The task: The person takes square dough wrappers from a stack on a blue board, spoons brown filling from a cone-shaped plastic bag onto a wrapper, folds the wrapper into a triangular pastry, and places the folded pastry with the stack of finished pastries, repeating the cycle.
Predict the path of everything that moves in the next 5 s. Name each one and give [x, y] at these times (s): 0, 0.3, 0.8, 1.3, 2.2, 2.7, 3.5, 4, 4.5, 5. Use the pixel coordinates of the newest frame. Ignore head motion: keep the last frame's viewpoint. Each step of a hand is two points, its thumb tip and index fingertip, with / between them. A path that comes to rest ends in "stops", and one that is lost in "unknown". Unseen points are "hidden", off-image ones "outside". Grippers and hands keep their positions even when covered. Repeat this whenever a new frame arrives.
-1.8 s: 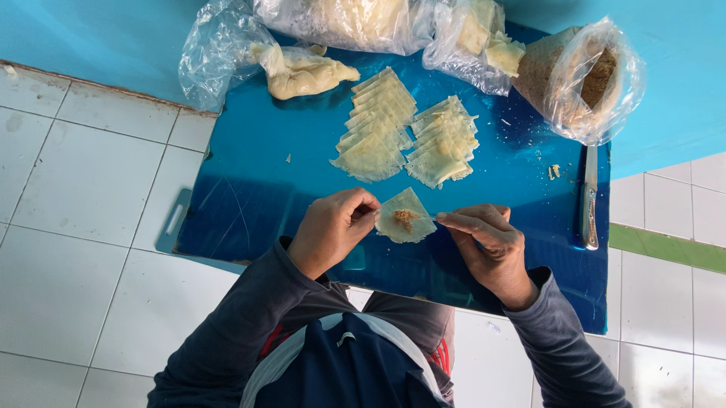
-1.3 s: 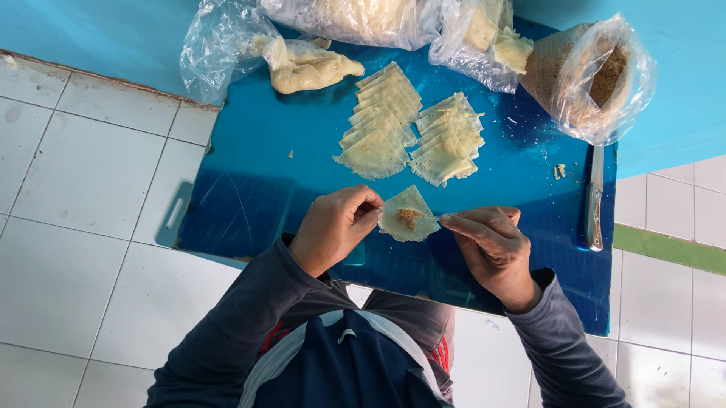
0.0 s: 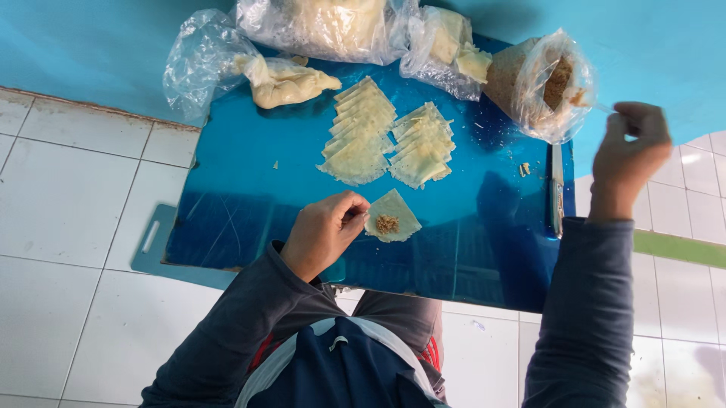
small clear plastic spoon: [594, 104] [591, 110] [584, 120] stops
left hand: [367, 218]/[365, 208] [369, 217]/[367, 209] [378, 220]/[379, 210] [387, 227]/[389, 207] [382, 245]/[384, 227] [380, 247]/[385, 220] [389, 222]/[380, 211] [381, 228]/[379, 220] [386, 218]/[378, 209] [386, 213]/[378, 206]
right hand: [616, 119]/[616, 107] [522, 141]/[536, 116] [417, 237]/[410, 224] [405, 230]/[399, 215] [401, 243]/[391, 223] [397, 236]/[395, 218] [391, 240]/[391, 221] [389, 235]/[392, 220] [390, 226]/[394, 217] [389, 222]/[394, 214]

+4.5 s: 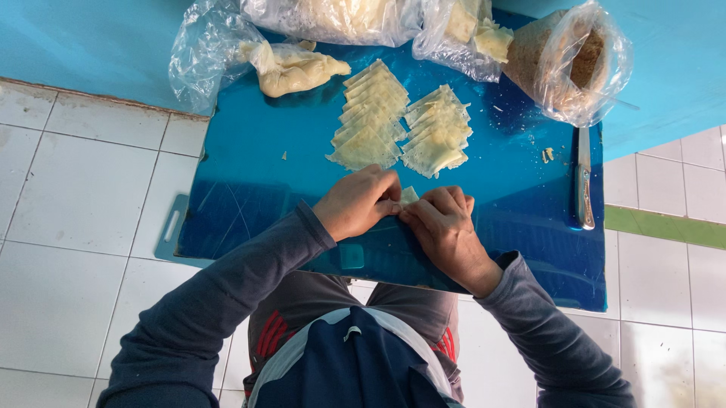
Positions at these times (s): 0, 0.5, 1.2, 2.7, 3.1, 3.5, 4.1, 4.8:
square dough wrapper with brown filling: [407, 199] [406, 196] [407, 194] [394, 213] [398, 203] [376, 318] hidden hidden
left hand: [398, 209]/[390, 199] [399, 203]/[390, 196] [399, 199]/[393, 192] [364, 149]/[358, 140] [351, 145]/[333, 143] [358, 154]/[337, 142] [358, 150]/[339, 140] [351, 139]/[335, 141]
right hand: [403, 217]/[407, 207] [402, 213]/[407, 204] [414, 206]/[415, 196] [384, 251]/[403, 201] [405, 215]/[407, 195] [381, 323]/[379, 309] [396, 243]/[398, 225] [323, 239]/[320, 230]

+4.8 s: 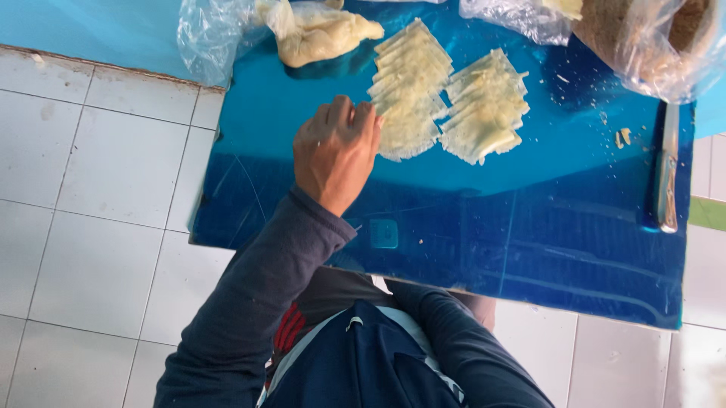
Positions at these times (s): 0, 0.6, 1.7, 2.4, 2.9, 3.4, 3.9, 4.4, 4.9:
square dough wrapper: [405, 134] [405, 134] [405, 134] [405, 134] [405, 134] [383, 130] [386, 123] [479, 111] [445, 180]
left hand: [381, 117]/[362, 119] [379, 113]/[363, 115] [378, 107]/[362, 109] [379, 109]/[362, 116] [382, 150]/[360, 137] [365, 132]/[356, 130] [378, 113]/[374, 108] [387, 126]/[383, 121] [421, 170]/[418, 160]
right hand: [348, 225]/[345, 214] [375, 223]/[373, 213] [392, 229]/[394, 221] [391, 228]/[393, 222] [444, 358]/[431, 341] [383, 166]/[384, 139] [390, 135]/[393, 122] [488, 86]/[485, 79] [428, 212]/[435, 188]

